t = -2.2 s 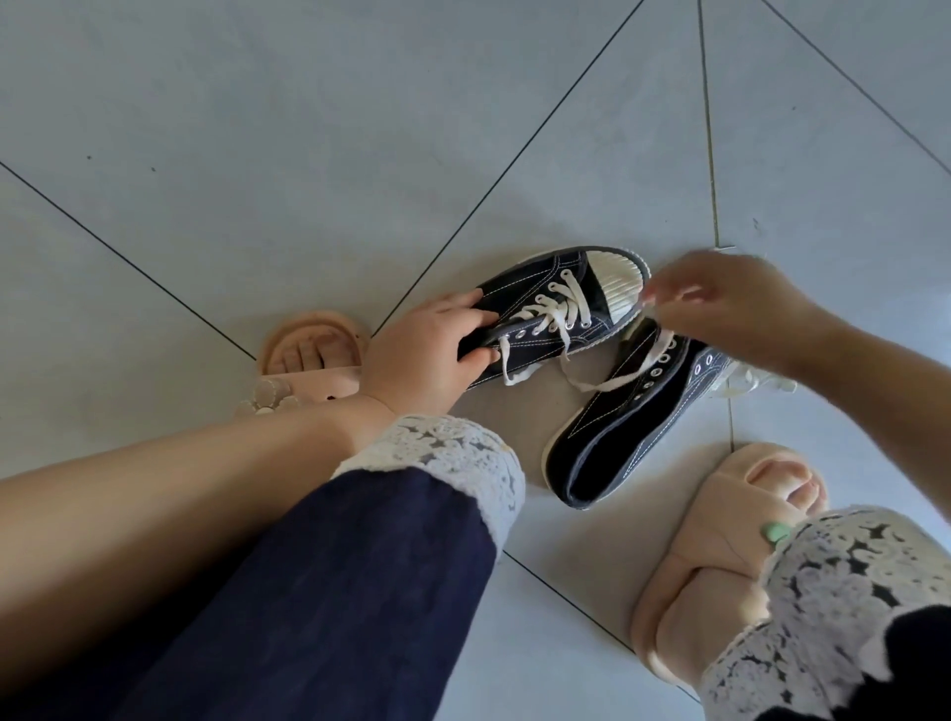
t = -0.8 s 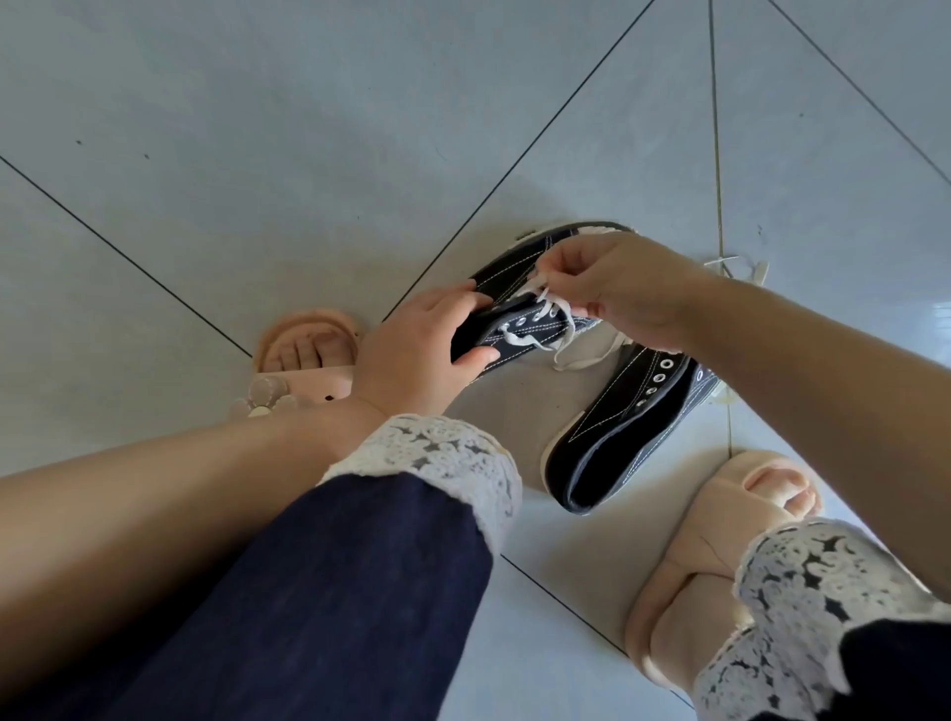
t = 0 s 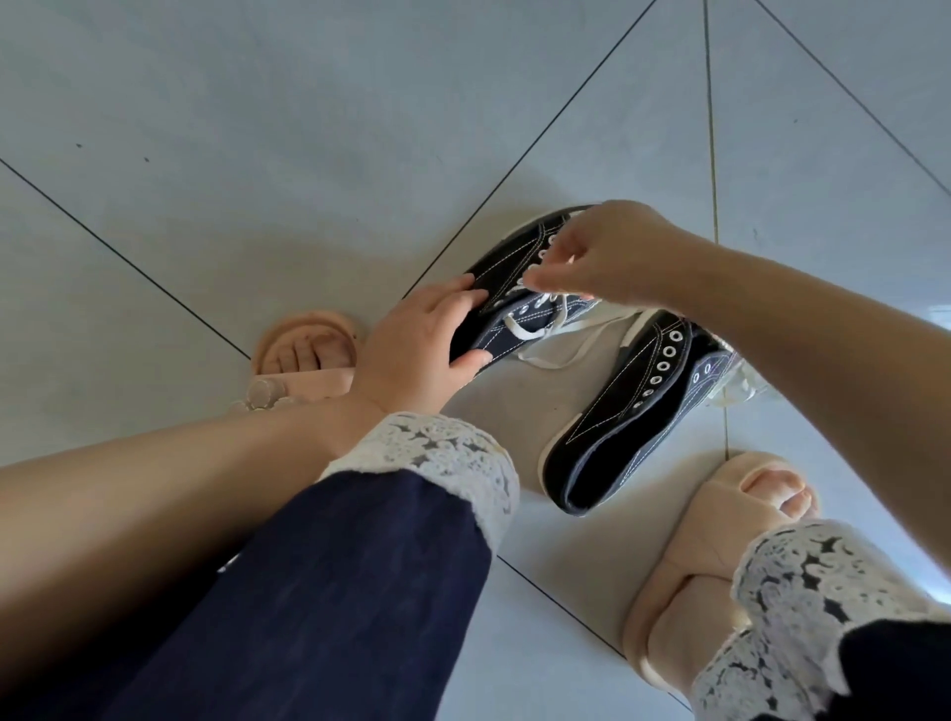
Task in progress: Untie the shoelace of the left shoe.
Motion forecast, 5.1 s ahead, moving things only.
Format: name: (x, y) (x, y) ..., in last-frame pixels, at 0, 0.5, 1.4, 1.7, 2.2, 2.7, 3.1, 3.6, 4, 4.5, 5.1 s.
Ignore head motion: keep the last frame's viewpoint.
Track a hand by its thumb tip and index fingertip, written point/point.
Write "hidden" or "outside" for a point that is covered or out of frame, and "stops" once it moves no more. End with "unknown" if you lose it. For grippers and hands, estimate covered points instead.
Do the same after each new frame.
white shoelace: (550, 309) (567, 278) (539, 271) (542, 308) (566, 269) (550, 262) (550, 262) (555, 265) (561, 275) (565, 280) (546, 272)
right hand: (525, 271)/(557, 286) (587, 237)/(612, 266) (524, 233)/(520, 231) (480, 269)/(495, 274) (594, 222)/(594, 225) (551, 274)/(542, 276) (534, 283)/(545, 311) (553, 277)/(553, 273) (555, 308)/(567, 293) (613, 261)/(623, 256) (551, 299)/(561, 285)

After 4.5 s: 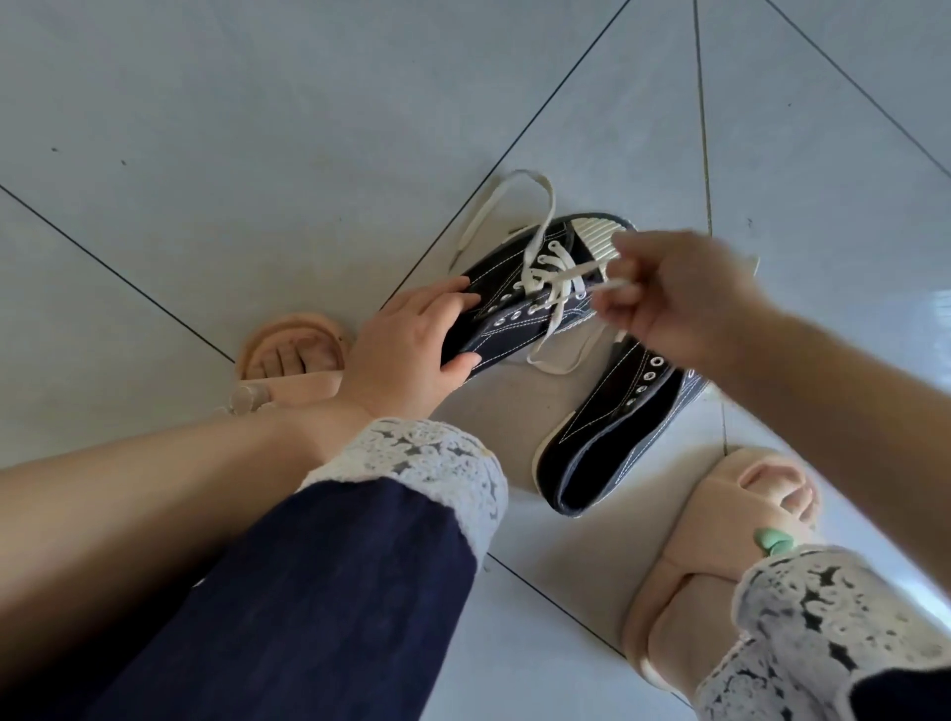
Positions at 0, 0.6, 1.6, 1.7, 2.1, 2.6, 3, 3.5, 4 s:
black canvas sneaker: (517, 294) (516, 295) (516, 287) (519, 286) (520, 285) (501, 294) (504, 287) (495, 284) (514, 266)
white shoelace: (553, 275) (534, 267) (554, 263) (571, 255) (580, 265) (559, 329) (552, 290) (551, 306) (543, 263)
left hand: (468, 355)/(466, 300) (467, 358)/(465, 303) (467, 353)/(459, 295) (467, 353)/(459, 294) (468, 351)/(460, 293) (468, 357)/(458, 297) (470, 355)/(456, 290) (469, 356)/(455, 290) (467, 349)/(449, 286)
right hand: (602, 254)/(612, 249) (539, 295)/(550, 280) (587, 231)/(589, 244) (682, 156)/(683, 154) (710, 136)/(707, 146) (512, 261)/(519, 266) (539, 239)/(538, 252) (495, 258)/(489, 247) (601, 131)/(590, 136)

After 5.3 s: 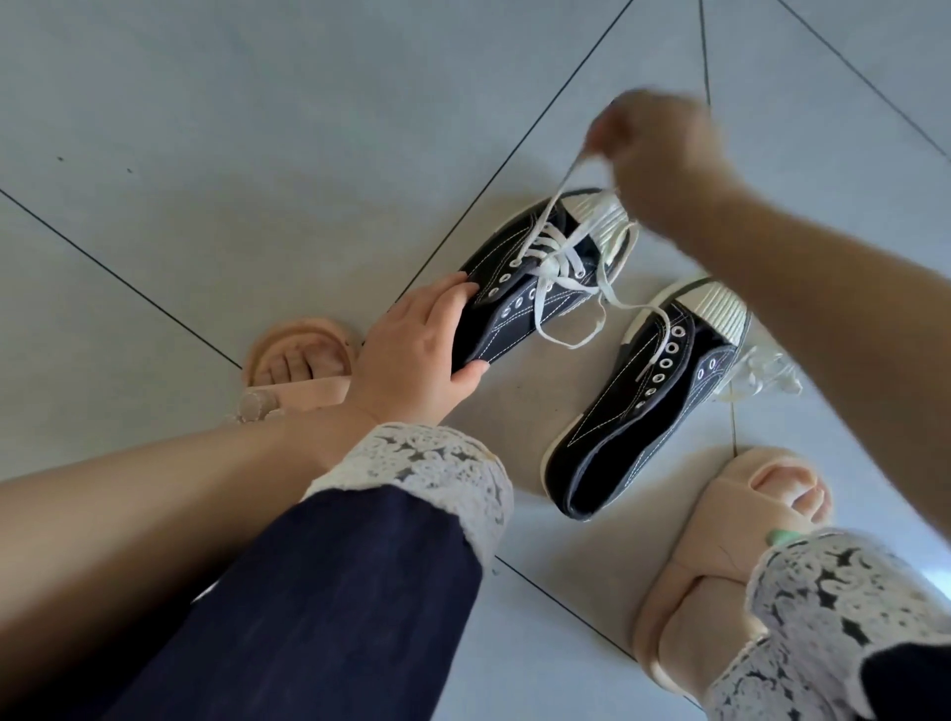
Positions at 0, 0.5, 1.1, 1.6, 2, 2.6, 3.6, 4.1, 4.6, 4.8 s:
black canvas sneaker: (526, 278) (508, 290) (531, 283) (530, 293) (530, 292) (531, 292) (530, 292) (528, 300) (530, 294) (535, 295)
white shoelace: (559, 260) (559, 296) (577, 249) (582, 279) (577, 285) (569, 300) (563, 303) (573, 308) (576, 300) (586, 295)
left hand: (473, 365)/(461, 293) (472, 368)/(461, 301) (478, 369)/(469, 295) (480, 371)/(472, 303) stops
right hand: (621, 136)/(575, 139) (511, 257)/(510, 237) (669, 163)/(665, 168) (605, 274)/(609, 272) (582, 289)/(577, 278) (581, 277)/(582, 285) (583, 271)/(572, 271) (577, 286)/(581, 272) (591, 265)/(591, 244) (625, 236)/(609, 198)

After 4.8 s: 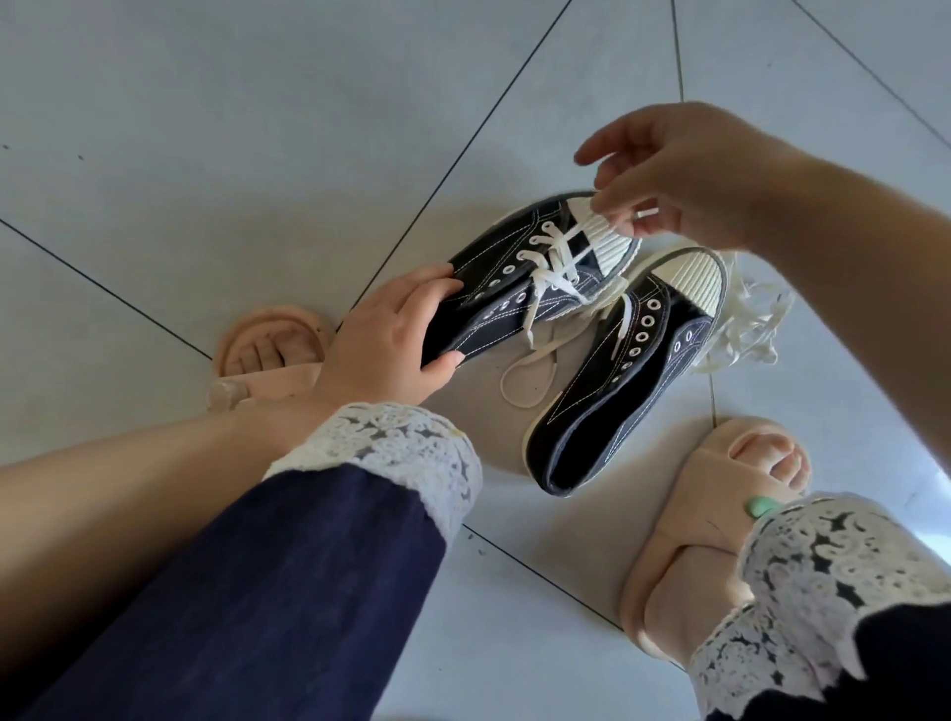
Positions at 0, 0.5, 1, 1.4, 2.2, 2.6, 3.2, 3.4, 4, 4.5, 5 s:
black canvas sneaker: (508, 274) (502, 269) (501, 268) (505, 267) (499, 269) (503, 265) (503, 265) (488, 273) (494, 258) (494, 254) (488, 265)
white shoelace: (557, 271) (547, 260) (545, 258) (546, 252) (530, 257) (567, 234) (552, 257) (546, 285) (544, 246) (546, 243) (551, 281)
right hand: (593, 208)/(576, 169) (581, 255)/(571, 256) (573, 237)/(564, 207) (636, 156)/(640, 146) (543, 257)/(538, 251) (695, 113)/(683, 101) (581, 215)/(573, 208) (514, 221)/(504, 224) (576, 211)/(570, 225) (572, 150)/(558, 158) (499, 208)/(474, 186)

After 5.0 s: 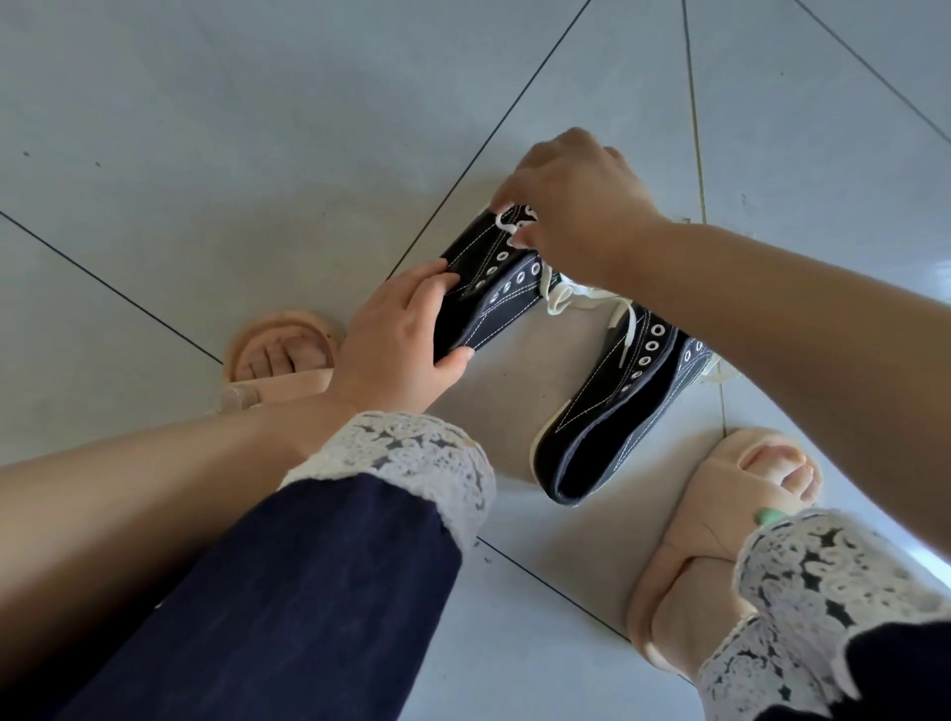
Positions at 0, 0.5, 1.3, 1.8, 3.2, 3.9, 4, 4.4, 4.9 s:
black canvas sneaker: (498, 272) (501, 269) (517, 280) (518, 277) (512, 267) stops
white shoelace: (560, 288) (561, 266) (573, 266) (569, 256) (558, 223) (561, 211) (549, 217) (554, 209) (564, 231)
right hand: (509, 216)/(485, 194) (507, 200)/(514, 197) (532, 218)/(561, 199) (595, 169)/(558, 170) (555, 251)/(561, 249) (595, 183)/(600, 188) (563, 230)/(574, 223) (578, 212)/(567, 223) (584, 233)/(595, 212)

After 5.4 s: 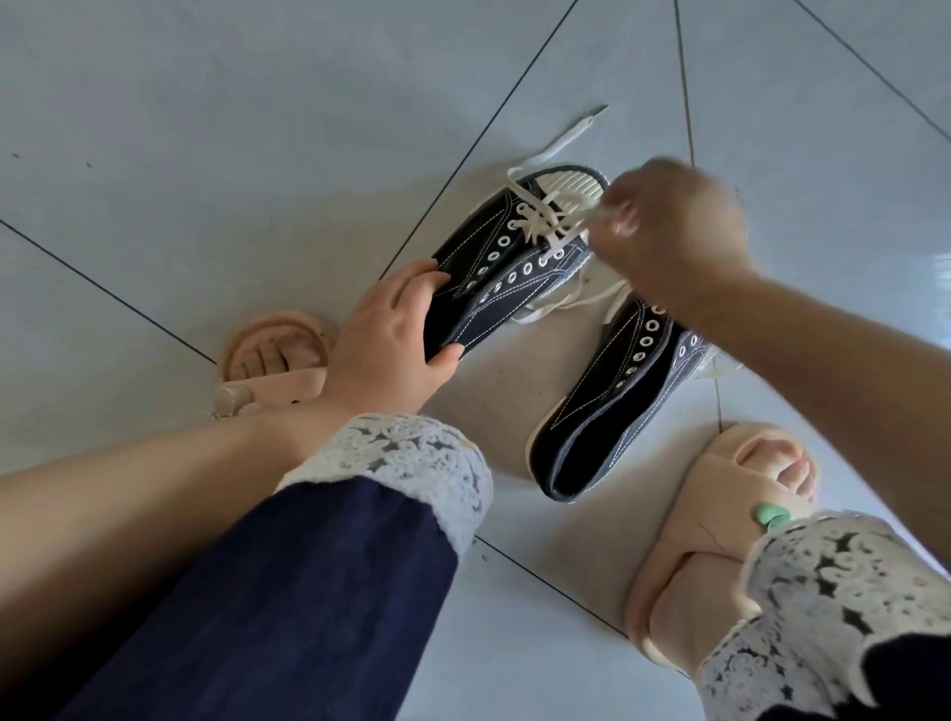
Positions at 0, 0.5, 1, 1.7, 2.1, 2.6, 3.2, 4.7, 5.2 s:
white shoelace: (553, 221) (550, 218) (571, 240) (573, 252) (559, 296) (569, 248) (570, 235) (565, 222) (590, 239)
right hand: (595, 200)/(595, 200) (540, 259)/(561, 237) (621, 194)/(627, 172) (602, 277)/(593, 267) (528, 197)/(512, 201) (588, 204)/(582, 231) (638, 104)/(619, 105) (631, 44)/(623, 61) (667, 121)/(659, 127)

